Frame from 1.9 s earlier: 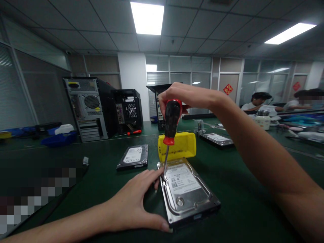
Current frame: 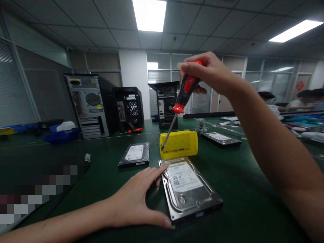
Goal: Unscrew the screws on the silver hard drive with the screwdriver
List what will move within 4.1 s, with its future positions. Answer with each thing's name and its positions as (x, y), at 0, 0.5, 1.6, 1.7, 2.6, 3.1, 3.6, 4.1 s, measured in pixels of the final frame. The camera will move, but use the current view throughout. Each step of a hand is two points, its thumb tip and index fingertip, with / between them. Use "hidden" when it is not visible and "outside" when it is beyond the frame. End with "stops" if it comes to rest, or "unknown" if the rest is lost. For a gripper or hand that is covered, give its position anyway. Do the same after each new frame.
red and black screwdriver: (181, 103) (181, 123) (176, 130) (176, 130) (185, 130) (183, 131) (182, 129) (181, 127)
left hand: (174, 230)/(168, 163) (171, 229)/(168, 163) (173, 230)/(168, 163) (174, 229)/(168, 163) (171, 212)/(167, 165) (171, 202)/(169, 194) (168, 190)/(166, 190) (169, 191)/(165, 189)
right hand: (178, 68)/(184, 81) (175, 114)/(178, 111) (168, 130)/(173, 123) (168, 129)/(174, 123) (186, 99)/(177, 107) (183, 100)/(177, 107) (183, 98)/(179, 105) (181, 97)/(178, 104)

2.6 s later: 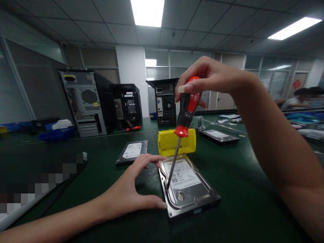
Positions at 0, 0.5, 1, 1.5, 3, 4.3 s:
red and black screwdriver: (183, 126) (181, 127) (180, 125) (179, 123) (183, 131) (183, 136)
left hand: (168, 210)/(165, 162) (168, 200)/(166, 191) (166, 188)/(164, 188) (167, 189)/(162, 186) (168, 211)/(166, 206) (169, 223)/(170, 212)

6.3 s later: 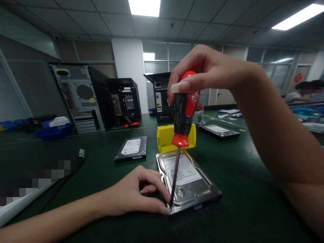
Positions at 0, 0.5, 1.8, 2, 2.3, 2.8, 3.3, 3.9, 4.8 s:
left hand: (167, 219)/(170, 210) (168, 220)/(170, 210) (177, 229)/(174, 217) (176, 228)/(172, 217) (176, 226)/(174, 216) (176, 225)/(172, 215) (176, 229)/(177, 215) (175, 228)/(175, 214) (174, 231)/(176, 219)
right hand: (179, 92)/(167, 101) (176, 90)/(167, 100) (178, 89)/(172, 100) (181, 89)/(172, 99) (179, 89)/(173, 97) (179, 87)/(172, 99) (179, 89)/(173, 97) (183, 87)/(172, 96) (181, 89)/(171, 100)

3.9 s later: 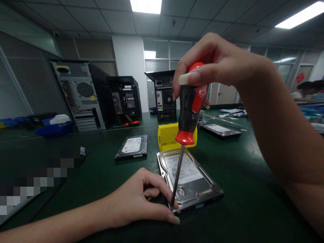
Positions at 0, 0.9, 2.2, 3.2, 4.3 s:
right hand: (189, 82)/(175, 93) (186, 84)/(174, 97) (187, 85)/(175, 98) (187, 85)/(176, 98) (191, 92)/(179, 96)

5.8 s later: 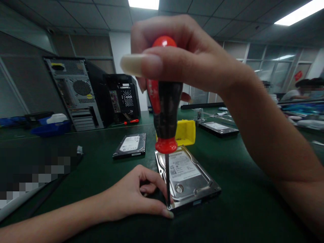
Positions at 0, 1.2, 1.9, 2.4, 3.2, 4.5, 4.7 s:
left hand: (173, 219)/(171, 207) (172, 220)/(170, 209) (170, 221)/(168, 208) (172, 220)/(171, 207) (171, 221)/(169, 208) (173, 219)/(176, 192) (174, 220)/(176, 192)

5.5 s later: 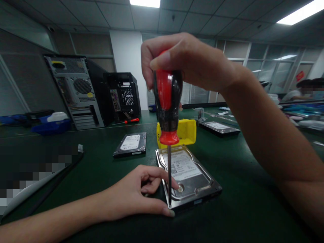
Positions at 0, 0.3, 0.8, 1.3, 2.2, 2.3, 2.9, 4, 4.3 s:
left hand: (174, 219)/(177, 191) (173, 219)/(177, 192) (172, 218)/(175, 191) (173, 218)/(176, 192) (173, 219)/(175, 192) (172, 220)/(175, 192) (173, 218)/(175, 193) (167, 218)/(171, 192) (169, 218)/(173, 192)

